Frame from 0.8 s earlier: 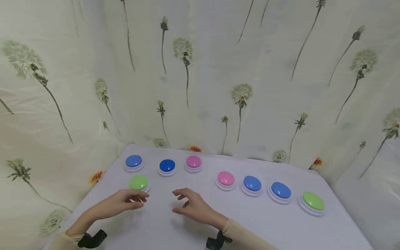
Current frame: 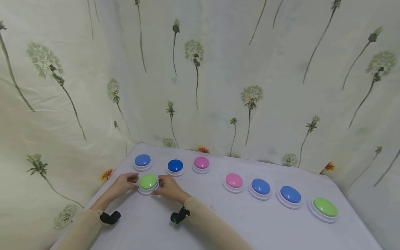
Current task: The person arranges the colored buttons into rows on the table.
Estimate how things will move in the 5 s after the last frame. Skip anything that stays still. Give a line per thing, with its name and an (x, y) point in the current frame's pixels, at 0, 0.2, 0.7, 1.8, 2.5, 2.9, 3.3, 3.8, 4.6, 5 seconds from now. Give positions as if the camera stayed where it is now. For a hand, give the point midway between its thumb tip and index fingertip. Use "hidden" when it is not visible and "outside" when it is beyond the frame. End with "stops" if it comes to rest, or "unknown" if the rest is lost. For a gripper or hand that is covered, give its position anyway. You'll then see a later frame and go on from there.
green push button: (148, 183) (148, 183) (149, 184) (187, 188) (219, 195) (231, 199) (234, 204) (233, 206) stops
left hand: (148, 179) (152, 182) (153, 183) (190, 186) (221, 194) (234, 199) (236, 202) (235, 205) (231, 192) (225, 189)
right hand: (164, 183) (162, 183) (163, 183) (199, 186) (231, 195) (243, 200) (245, 204) (244, 206) (247, 195) (242, 191)

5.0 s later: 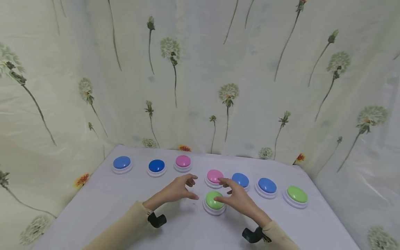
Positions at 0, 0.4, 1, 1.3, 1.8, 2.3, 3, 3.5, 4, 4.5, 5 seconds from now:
pink push button: (183, 162) (183, 162) (183, 162) (183, 162) (183, 162) (183, 163) (182, 167) (184, 177) (202, 192) (235, 200) (246, 204)
left hand: (206, 185) (194, 178) (184, 161) (184, 160) (188, 164) (188, 164) (186, 168) (188, 177) (205, 192) (236, 200) (248, 204)
right hand: (223, 186) (210, 179) (200, 163) (198, 162) (194, 164) (194, 164) (193, 168) (195, 177) (213, 191) (244, 200) (257, 204)

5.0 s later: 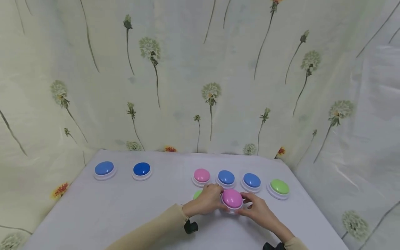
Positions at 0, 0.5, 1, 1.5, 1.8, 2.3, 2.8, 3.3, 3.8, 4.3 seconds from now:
left hand: (234, 199) (232, 202) (233, 200) (226, 194) (211, 193) (179, 191) (153, 185) (137, 177) (142, 170) (147, 170)
right hand: (243, 199) (242, 201) (242, 200) (235, 193) (222, 191) (195, 192) (179, 187) (168, 175) (156, 169) (155, 169)

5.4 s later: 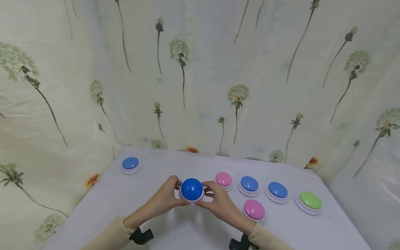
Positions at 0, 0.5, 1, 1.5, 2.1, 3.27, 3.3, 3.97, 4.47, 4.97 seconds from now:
dark blue push button: (192, 190) (228, 207) (271, 227) (287, 230) (286, 219) stops
left hand: (195, 192) (231, 208) (273, 227) (287, 228) (289, 215) (248, 215) (245, 215) (178, 206) (138, 182) (130, 165)
right hand: (204, 191) (240, 208) (283, 232) (298, 233) (299, 222) (253, 209) (250, 208) (192, 202) (167, 180) (150, 170)

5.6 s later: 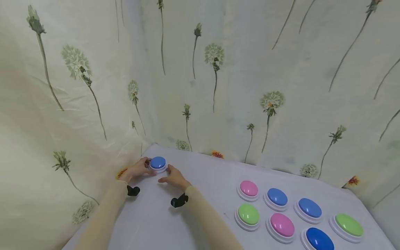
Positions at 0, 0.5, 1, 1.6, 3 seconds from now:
light blue push button: (158, 164) (159, 164) (159, 169) (176, 173) (254, 221)
left hand: (164, 164) (167, 164) (167, 168) (184, 172) (260, 219)
right hand: (172, 170) (174, 171) (175, 170) (188, 173) (263, 219)

